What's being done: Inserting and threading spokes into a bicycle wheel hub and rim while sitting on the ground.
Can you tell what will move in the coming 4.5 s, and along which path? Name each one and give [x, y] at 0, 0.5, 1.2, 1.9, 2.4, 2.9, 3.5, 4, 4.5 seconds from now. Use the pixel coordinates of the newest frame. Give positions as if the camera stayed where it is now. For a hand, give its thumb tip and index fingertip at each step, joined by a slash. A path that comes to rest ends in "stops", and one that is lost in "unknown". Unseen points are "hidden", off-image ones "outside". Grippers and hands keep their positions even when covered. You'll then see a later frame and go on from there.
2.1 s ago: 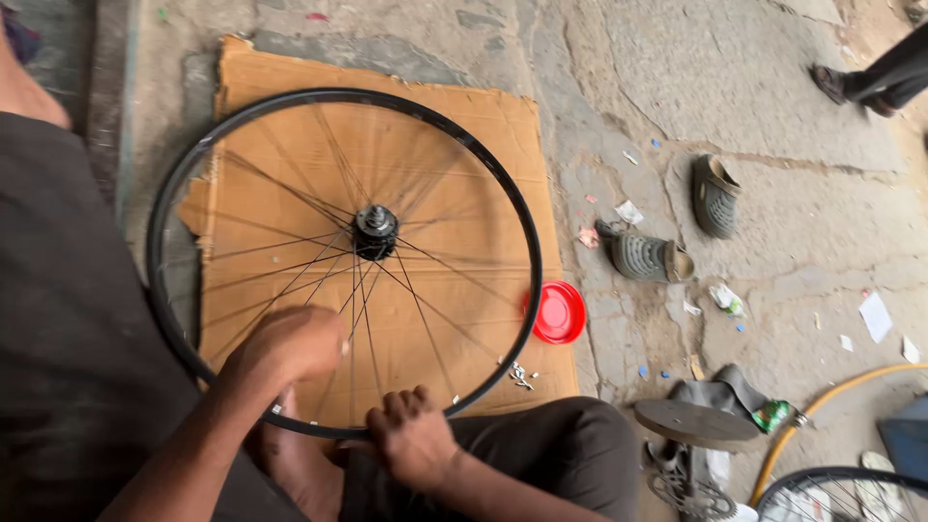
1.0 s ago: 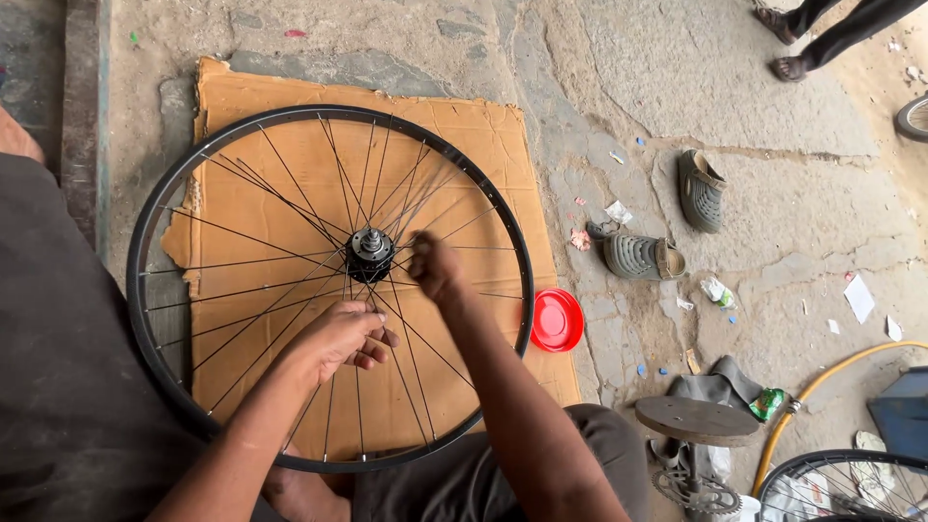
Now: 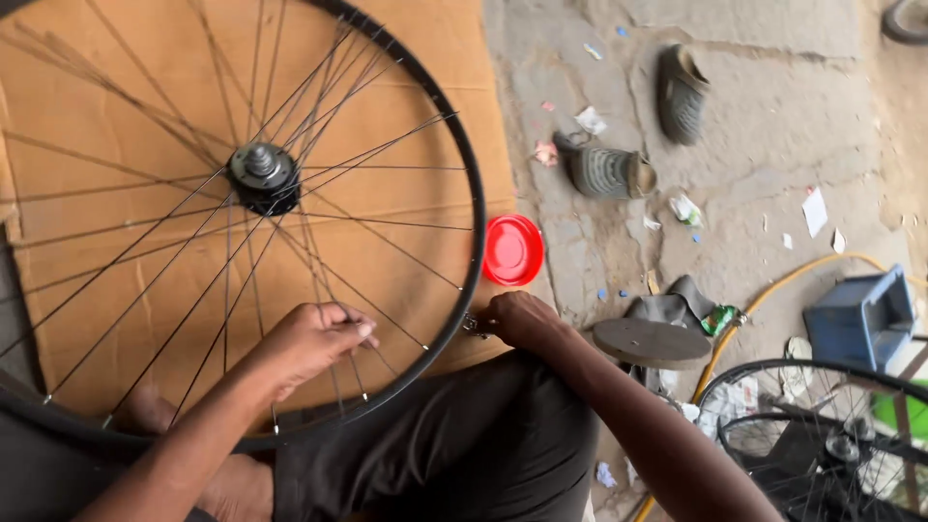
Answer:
left hand: [369, 325]/[372, 332] [388, 354]/[389, 355] [387, 358]/[385, 353] [383, 359]/[380, 349] [392, 366]/[379, 346] [404, 365]/[385, 344] [408, 357]/[385, 339] stops
right hand: [485, 329]/[482, 323] [470, 335]/[470, 326] [486, 329]/[484, 319] [419, 391]/[420, 391] [410, 383]/[409, 378] [456, 320]/[454, 311] [439, 325]/[442, 321] [488, 344]/[483, 350] [481, 363]/[478, 363]

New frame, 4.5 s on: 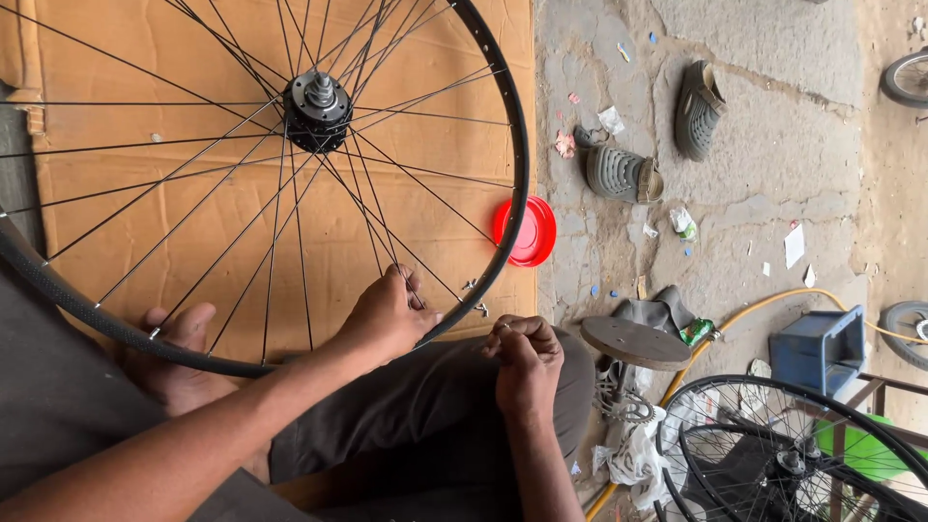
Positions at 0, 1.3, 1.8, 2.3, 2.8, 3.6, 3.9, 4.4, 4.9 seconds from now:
black spoked bicycle wheel: [310, 119] [331, 108] [331, 113] [332, 111] [334, 115] [334, 117] [339, 129] [327, 115] [332, 135]
small silver spoke nipple: [505, 328] [431, 338] [426, 339] [421, 340] [421, 342] hidden hidden hidden hidden
left hand: [440, 315]/[414, 295] [422, 300]/[413, 286] [420, 301]/[410, 289] [417, 319]/[406, 297] [420, 320]/[409, 297] [424, 320]/[402, 297] [372, 317]/[374, 290] [325, 331]/[323, 337] [382, 256]/[374, 265]
right hand: [508, 331]/[507, 330] [431, 349]/[433, 342] [425, 342]/[424, 343] [419, 342]/[421, 335] [416, 342]/[417, 336] [485, 311]/[496, 254] [459, 337]/[461, 304] [377, 364]/[370, 344] [439, 177]/[447, 160]

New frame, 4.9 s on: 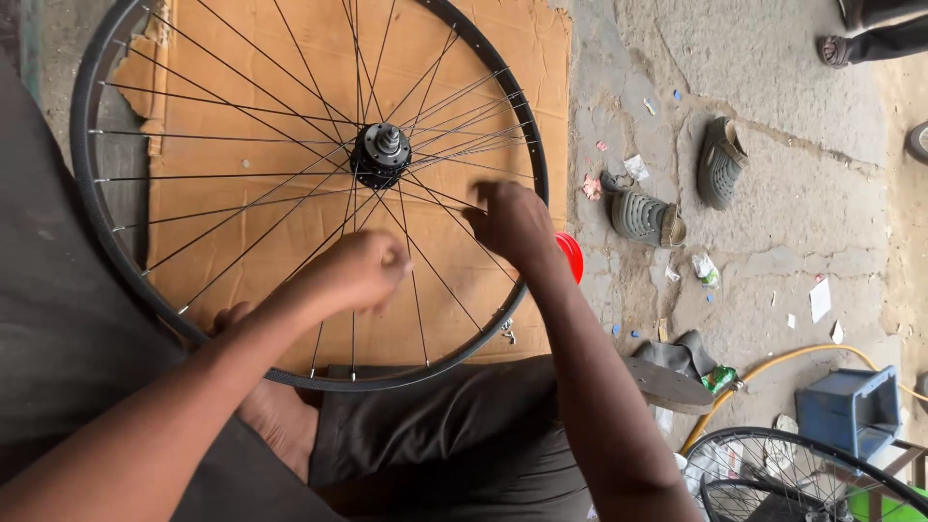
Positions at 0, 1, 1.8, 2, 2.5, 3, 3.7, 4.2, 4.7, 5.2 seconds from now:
black spoked bicycle wheel: [368, 162] [363, 155] [355, 140] [339, 142] [341, 140] [351, 144] stops
left hand: [407, 275]/[398, 283] [402, 226]/[404, 233] [429, 254]/[437, 249] [409, 276]/[412, 282] [441, 315]/[443, 317] [441, 323]/[441, 311] [443, 322]/[440, 312] [445, 320]/[442, 310] [447, 331]/[432, 310] [449, 329]/[431, 306]
right hand: [464, 203]/[471, 188] [509, 216]/[502, 232] [468, 360]/[464, 354] [527, 308]/[529, 296] [478, 300]/[474, 292] [494, 361]/[487, 359] [463, 356]/[469, 349] [459, 349]/[459, 342] [503, 304]/[507, 300] [479, 301]/[486, 300]

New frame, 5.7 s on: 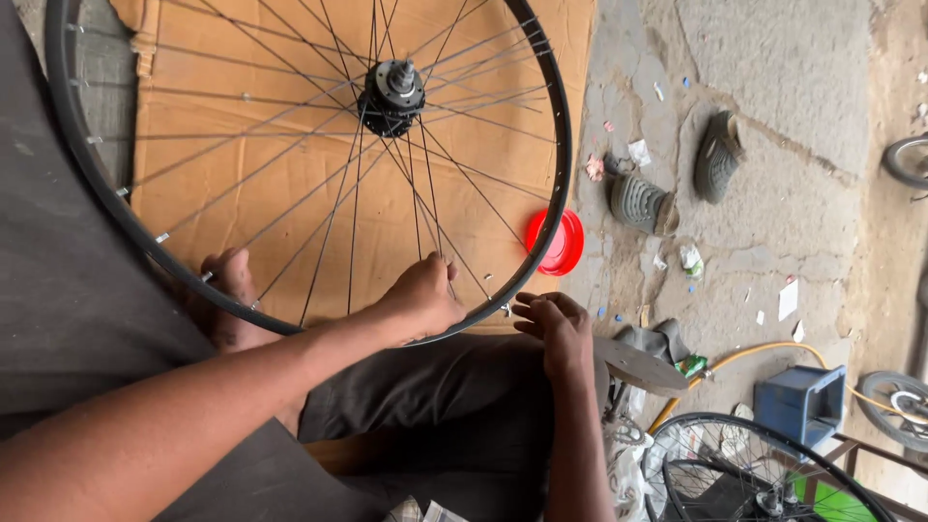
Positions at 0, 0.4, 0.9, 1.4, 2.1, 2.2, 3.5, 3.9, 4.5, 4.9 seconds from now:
black spoked bicycle wheel: [380, 104] [372, 104] [374, 97] [382, 96] [403, 102] [402, 105] [404, 106] [402, 104] stops
left hand: [466, 312]/[446, 282] [467, 304]/[445, 276] [460, 303]/[438, 276] [410, 310]/[399, 301] [475, 294]/[466, 297] [476, 296]/[466, 300] [471, 301]/[460, 305] [471, 302]/[460, 307] [468, 298]/[459, 302] [465, 298]/[456, 298]
right hand: [543, 301]/[530, 299] [532, 292]/[521, 296] [536, 289]/[527, 292] [549, 291]/[540, 292] [471, 354]/[471, 344] [474, 345]/[477, 338] [463, 339]/[473, 334] [462, 338]/[461, 329] stops

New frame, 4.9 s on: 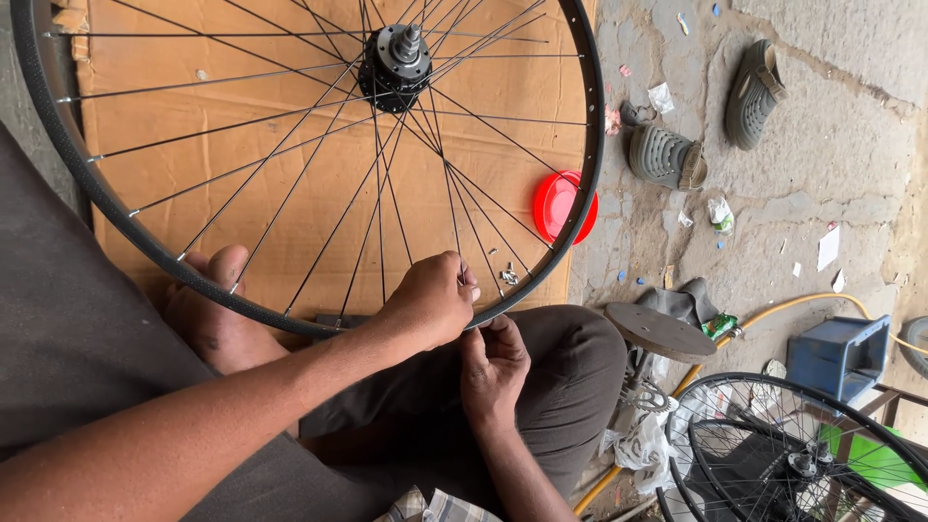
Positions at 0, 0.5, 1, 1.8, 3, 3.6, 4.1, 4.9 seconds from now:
left hand: [474, 291]/[465, 290] [478, 291]/[467, 295] [459, 302]/[462, 302] [469, 310]/[451, 305] [464, 309]/[439, 313] [434, 317]/[423, 312] [418, 312]/[394, 316] [334, 321]/[331, 315]
right hand: [468, 326]/[469, 319] [470, 326]/[471, 317] [469, 329]/[468, 325] [458, 332]/[458, 329] [450, 339]/[450, 334] [510, 300]/[526, 245] [436, 341]/[454, 284] [400, 349]/[403, 307]

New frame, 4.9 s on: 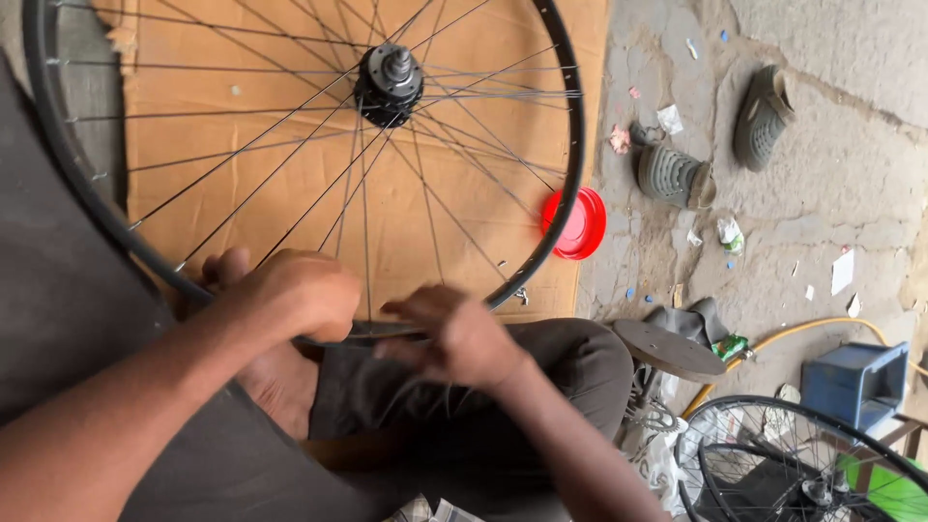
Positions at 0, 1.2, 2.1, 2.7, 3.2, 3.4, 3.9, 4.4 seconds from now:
black spoked bicycle wheel: [377, 96] [377, 115] [371, 113] [364, 87] [354, 94] [358, 90] [368, 88] [338, 65]
left hand: [322, 325]/[320, 320] [418, 205]/[420, 215] [429, 197]/[432, 213] [441, 253]/[445, 265] [475, 289]/[472, 292] [470, 287]/[465, 283] [464, 289]/[458, 276] [444, 288]/[426, 281]
right hand: [383, 351]/[387, 311] [476, 125]/[481, 108] [476, 287]/[468, 292] [508, 272]/[515, 269] [523, 280]/[531, 275] [523, 317]/[523, 307] [483, 322]/[489, 321] [463, 320]/[468, 323]

